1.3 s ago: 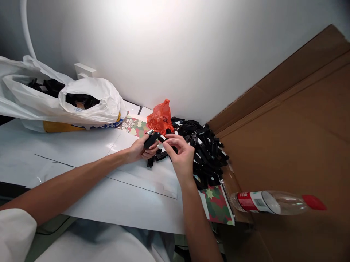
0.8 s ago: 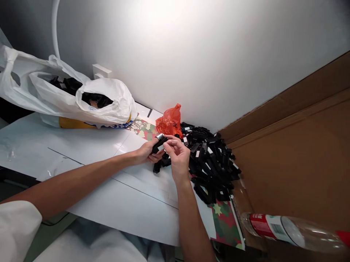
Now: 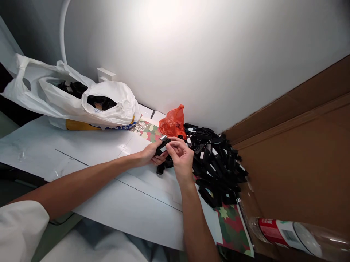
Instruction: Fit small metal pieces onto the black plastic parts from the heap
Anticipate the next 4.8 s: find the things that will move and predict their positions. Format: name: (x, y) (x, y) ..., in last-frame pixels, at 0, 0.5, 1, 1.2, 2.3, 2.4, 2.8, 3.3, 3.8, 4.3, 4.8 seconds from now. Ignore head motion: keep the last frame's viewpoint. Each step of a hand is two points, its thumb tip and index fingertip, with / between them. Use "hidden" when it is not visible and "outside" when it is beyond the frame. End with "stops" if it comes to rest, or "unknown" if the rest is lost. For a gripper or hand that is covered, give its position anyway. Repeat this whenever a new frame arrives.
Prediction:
black plastic part with metal strip: (162, 146) (162, 146) (162, 147) (163, 146) (153, 135) (152, 135) (155, 138) (163, 153) (157, 145) (157, 142) (156, 150)
left hand: (166, 138)/(160, 154) (165, 137)/(159, 154) (168, 137)/(162, 155) (169, 139)/(166, 152) (152, 130)/(156, 137) (152, 130)/(155, 136) (157, 132)/(156, 138) (161, 155)/(167, 157) (159, 138)/(159, 150) (162, 138)/(160, 140) (163, 147)/(160, 152)
right hand: (167, 144)/(167, 146) (166, 144)/(166, 146) (165, 144)/(174, 137) (168, 142)/(175, 136) (174, 131)/(175, 130) (174, 131)/(176, 131) (176, 126)/(174, 125) (143, 128)/(143, 128) (142, 130)/(143, 128) (152, 127)/(157, 128) (171, 147)/(172, 149)

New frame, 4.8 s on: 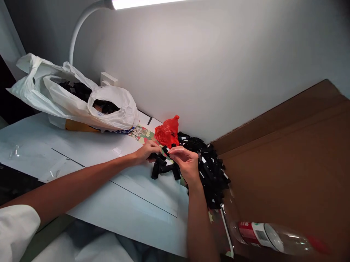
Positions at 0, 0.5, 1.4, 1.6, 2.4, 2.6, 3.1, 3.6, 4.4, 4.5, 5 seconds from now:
black plastic part with metal strip: (155, 155) (157, 159) (166, 151) (166, 152) (166, 151) (167, 151) (167, 157) (166, 157) (166, 152) (165, 150) (221, 154)
left hand: (161, 153)/(158, 157) (160, 158)/(157, 163) (171, 152)/(168, 154) (175, 154)/(170, 156) (173, 152)/(165, 158) (174, 153)/(167, 158) (177, 160)/(166, 158) (174, 163)/(163, 156) (173, 156)/(161, 150) (173, 154)/(161, 149) (161, 142)/(163, 141)
right hand: (169, 153)/(170, 154) (165, 163)/(166, 167) (167, 155)/(168, 149) (169, 155)/(168, 150) (169, 154)/(169, 145) (175, 151)/(172, 149) (177, 155)/(175, 165) (175, 159)/(176, 169) (173, 150)/(174, 161) (172, 149)/(170, 157) (216, 149)/(205, 151)

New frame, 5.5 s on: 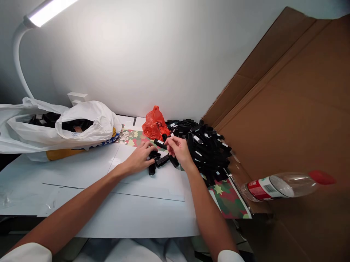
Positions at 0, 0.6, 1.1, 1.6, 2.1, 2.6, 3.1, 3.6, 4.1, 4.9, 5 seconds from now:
black plastic part with metal strip: (154, 155) (145, 142) (144, 147) (144, 148) (145, 150) stops
left hand: (152, 159)/(158, 153) (146, 145)/(147, 140) (145, 140)/(145, 146) (145, 141)/(148, 145) (146, 141)/(148, 147) (150, 140)/(155, 146) (150, 141)/(152, 150) (151, 140)/(150, 153) (150, 142)/(151, 152) stops
right hand: (166, 138)/(166, 145) (162, 182)/(165, 184) (166, 197)/(166, 196) (165, 189)/(160, 193) (151, 146)/(154, 147) (149, 144)/(152, 146) (149, 145)/(151, 147) (149, 145)/(151, 147) (149, 145)/(151, 148) (148, 147)/(150, 144) (148, 146)/(150, 142)

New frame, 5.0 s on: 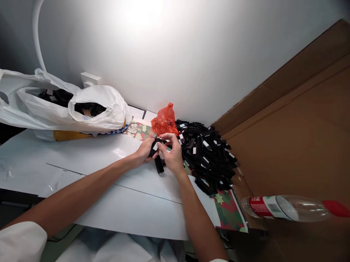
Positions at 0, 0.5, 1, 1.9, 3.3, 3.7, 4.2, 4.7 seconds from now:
black plastic part with metal strip: (155, 147) (144, 140) (144, 141) (150, 139) (157, 139) stops
left hand: (157, 137)/(158, 147) (148, 133)/(148, 138) (146, 134)/(149, 138) (155, 133)/(151, 135) (164, 140)/(160, 138) stops
right hand: (159, 142)/(161, 138) (171, 128)/(168, 127) (166, 126)/(166, 125) (158, 135)/(159, 133) (161, 135)/(160, 134) (160, 136)/(159, 135) (161, 136)/(162, 140) (161, 136)/(160, 136)

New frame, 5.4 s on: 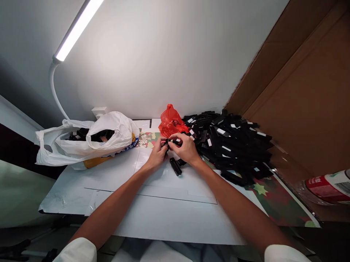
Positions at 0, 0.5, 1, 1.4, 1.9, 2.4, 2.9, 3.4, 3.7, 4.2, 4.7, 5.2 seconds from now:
black plastic part with metal strip: (169, 143) (168, 146) (166, 146) (168, 145) (167, 145) (169, 145) (168, 145) (168, 145) (167, 146) (167, 147) (168, 150) (170, 152)
left hand: (171, 143)/(168, 142) (172, 144)/(168, 139) (173, 146)/(168, 140) (173, 144)/(168, 140) (173, 145)/(169, 141) (174, 143)/(169, 140) (174, 142)/(171, 147) (174, 143)/(167, 148) (174, 144)/(165, 149) (173, 144)/(167, 148) (176, 148)/(172, 151) (177, 152)/(167, 154)
right hand: (169, 142)/(168, 140) (168, 138)/(168, 143) (167, 140)/(167, 145) (170, 137)/(168, 142) (169, 139)/(168, 144) (174, 134)/(169, 143) (170, 139)/(168, 143) (170, 140)/(168, 145) (169, 141)/(172, 150) (178, 131)/(177, 148) (172, 142)/(185, 151) (172, 150)/(190, 150)

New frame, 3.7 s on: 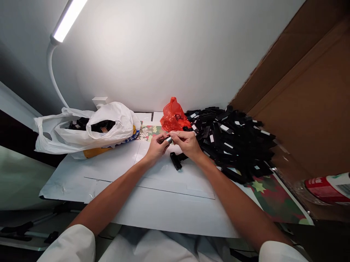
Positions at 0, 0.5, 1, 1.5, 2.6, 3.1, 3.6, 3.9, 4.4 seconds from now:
black plastic part with metal strip: (168, 139) (168, 140) (169, 143) (171, 145) (167, 139) (171, 151) (165, 157) (162, 153) (164, 154)
left hand: (175, 137)/(166, 143) (175, 138)/(167, 141) (177, 141)/(173, 145) (177, 146)/(167, 147) (173, 137)/(168, 141) (171, 156)/(174, 153) (163, 156)/(161, 157) (163, 158)/(164, 160) (165, 157)/(166, 160)
right hand: (170, 133)/(172, 144) (181, 124)/(177, 142) (174, 135)/(185, 145) (173, 143)/(192, 144) (175, 132)/(178, 138) (163, 129)/(165, 130) (147, 138)/(148, 137) (147, 137)/(148, 135) (148, 132)/(150, 135)

